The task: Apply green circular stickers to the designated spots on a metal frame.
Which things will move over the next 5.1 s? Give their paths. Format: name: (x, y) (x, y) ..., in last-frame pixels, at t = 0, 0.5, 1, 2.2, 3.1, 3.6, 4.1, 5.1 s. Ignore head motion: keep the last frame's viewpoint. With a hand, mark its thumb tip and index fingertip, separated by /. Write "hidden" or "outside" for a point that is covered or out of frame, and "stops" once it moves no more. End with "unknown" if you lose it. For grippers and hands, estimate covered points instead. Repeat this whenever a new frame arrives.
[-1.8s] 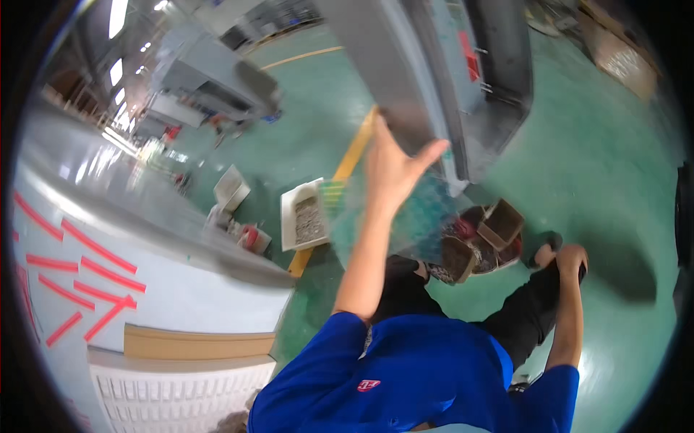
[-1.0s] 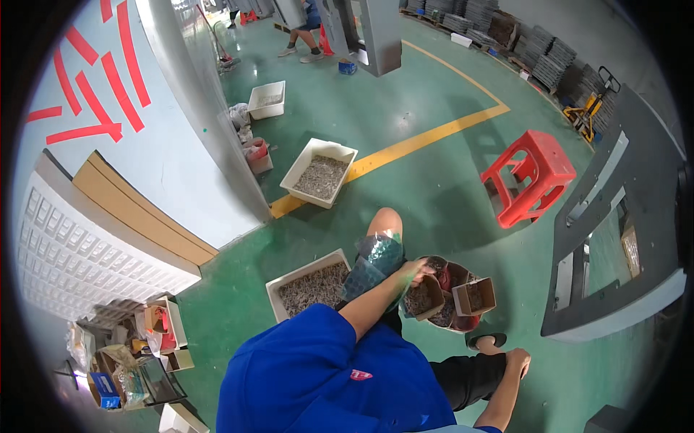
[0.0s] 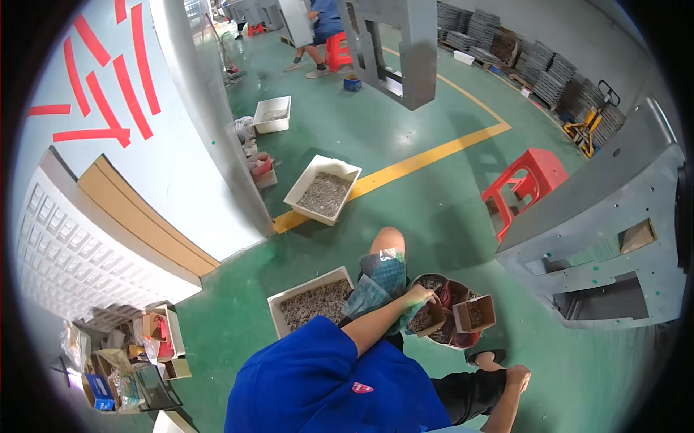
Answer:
clear sheet of green dot stickers: (385, 290) (382, 290) (381, 292) (383, 292) (400, 282) (452, 175) (462, 169) (361, 192)
gray metal frame: (393, 49) (393, 49) (393, 49) (393, 49) (393, 49) (465, 104) (490, 122) (456, 103)
left hand: (435, 289)/(433, 301) (429, 302)/(428, 303) (430, 301)/(427, 302) (427, 307)/(424, 310) (450, 265)/(450, 266) (474, 129)/(447, 115) (480, 112)/(469, 127) (414, 125)/(354, 84)

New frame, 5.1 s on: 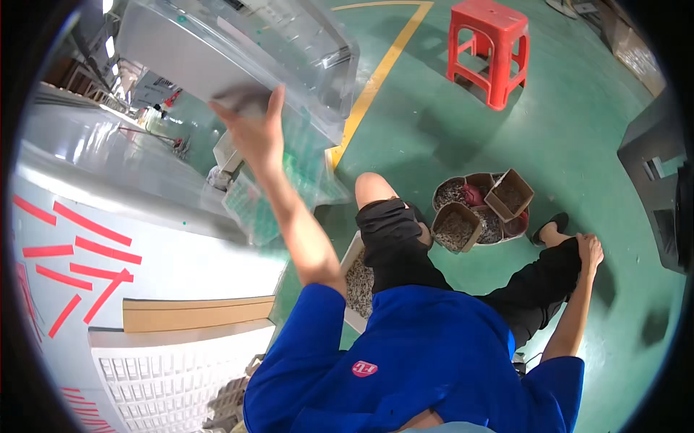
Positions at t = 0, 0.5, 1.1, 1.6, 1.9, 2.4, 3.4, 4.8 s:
clear sheet of green dot stickers: (284, 179) (274, 122) (279, 121) (291, 124) (282, 117) (283, 120) (395, 194) (404, 241)
gray metal frame: (244, 60) (276, 30) (332, 36) (353, 43) (339, 32) (339, 11) outside outside
left hand: (274, 91)/(210, 107) (267, 62)/(242, 65) (270, 67)/(268, 58) (281, 64)/(278, 50) (280, 64)/(273, 49) (292, 59)/(275, 42) (413, 124)/(420, 129) (463, 245)/(451, 244)

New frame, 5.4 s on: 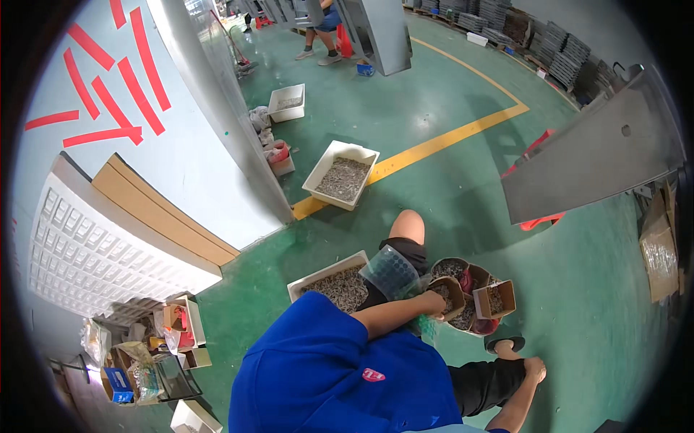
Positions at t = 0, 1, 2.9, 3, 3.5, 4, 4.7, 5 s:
clear sheet of green dot stickers: (399, 281) (397, 283) (399, 282) (398, 281) (395, 281) (397, 280) (413, 231) (441, 154)
left hand: (442, 318)/(434, 311) (439, 318)/(432, 311) (436, 320)/(431, 312) (435, 320)/(431, 312) (437, 319)/(430, 311) (436, 318)/(431, 311) (459, 219)/(461, 217) (495, 132)/(494, 134)

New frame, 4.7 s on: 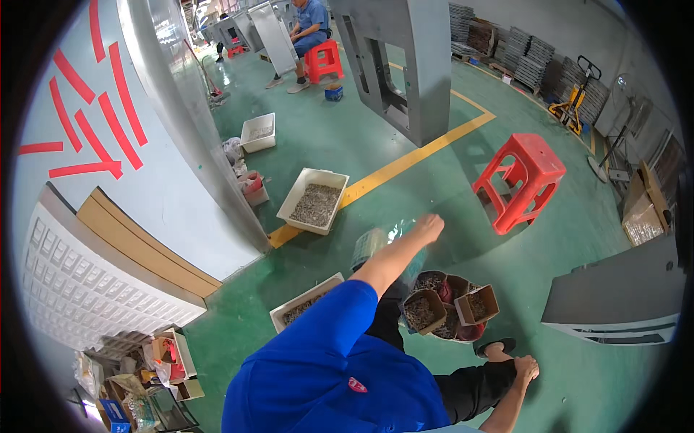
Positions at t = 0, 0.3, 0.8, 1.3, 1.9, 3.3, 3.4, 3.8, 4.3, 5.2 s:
clear sheet of green dot stickers: (385, 249) (405, 172) (398, 148) (369, 212) (339, 207) (361, 222) (374, 225) (407, 270) (369, 276) (371, 262)
gray metal frame: (395, 67) (395, 67) (423, 51) (389, 74) (395, 95) (417, 95) (440, 99) (485, 131) (561, 168) (561, 168)
left hand: (430, 232)/(431, 230) (456, 144)/(455, 146) (446, 127)/(448, 124) (404, 173)/(408, 147) (364, 176)/(372, 154) (403, 194)/(403, 169) (416, 196)/(419, 171) (475, 254)/(484, 235) (394, 257)/(394, 255) (379, 228)/(379, 228)
right hand: (518, 361)/(526, 363) (518, 363)/(525, 364) (517, 361)/(523, 363) (517, 361)/(523, 363) (518, 361)/(524, 362) (516, 361)/(524, 363) (516, 359)/(523, 361) (525, 366)/(530, 362) (546, 361)/(547, 359) (529, 356)/(533, 355)

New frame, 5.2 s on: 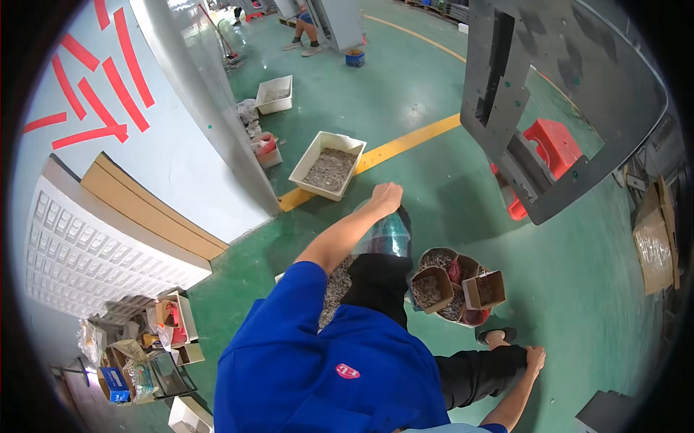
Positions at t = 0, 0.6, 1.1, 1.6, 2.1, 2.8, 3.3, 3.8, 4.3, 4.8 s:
clear sheet of green dot stickers: (382, 233) (388, 241) (372, 255) (371, 255) (373, 255) (369, 254) (371, 254) (371, 255) (364, 256) (361, 255)
left hand: (393, 198)/(393, 198) (415, 219)/(413, 218) (416, 282)/(414, 282) (416, 293)/(414, 293) (416, 295)/(414, 295) (413, 294)/(412, 295) (414, 293)/(414, 294) (414, 295)/(413, 294) (408, 294)/(405, 290) (407, 291)/(403, 289)

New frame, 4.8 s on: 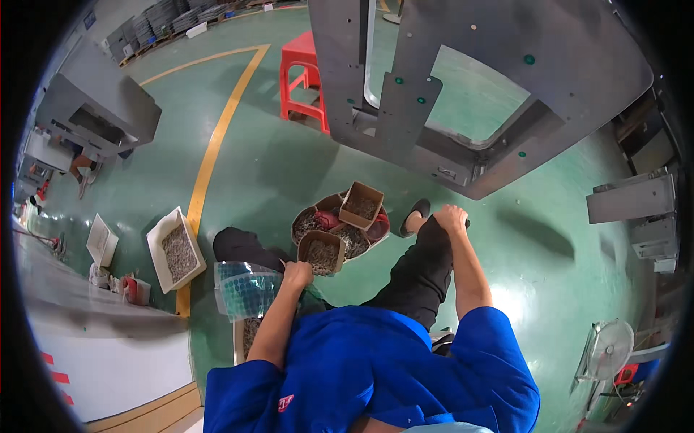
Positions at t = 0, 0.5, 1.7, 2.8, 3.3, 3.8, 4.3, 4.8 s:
clear sheet of green dot stickers: (252, 290) (255, 290) (194, 143) (186, 211) (177, 230) (170, 245) (175, 239) (194, 225)
gray metal frame: (100, 103) (100, 103) (100, 103) (104, 138) (117, 131) (117, 156) (126, 150) (141, 122)
left hand: (307, 274)/(304, 275) (309, 273)/(307, 275) (199, 109)/(197, 105) (165, 175)/(155, 166) (166, 174)/(165, 171) (146, 205)/(146, 194) (158, 192)/(157, 184) (178, 176)/(178, 167)

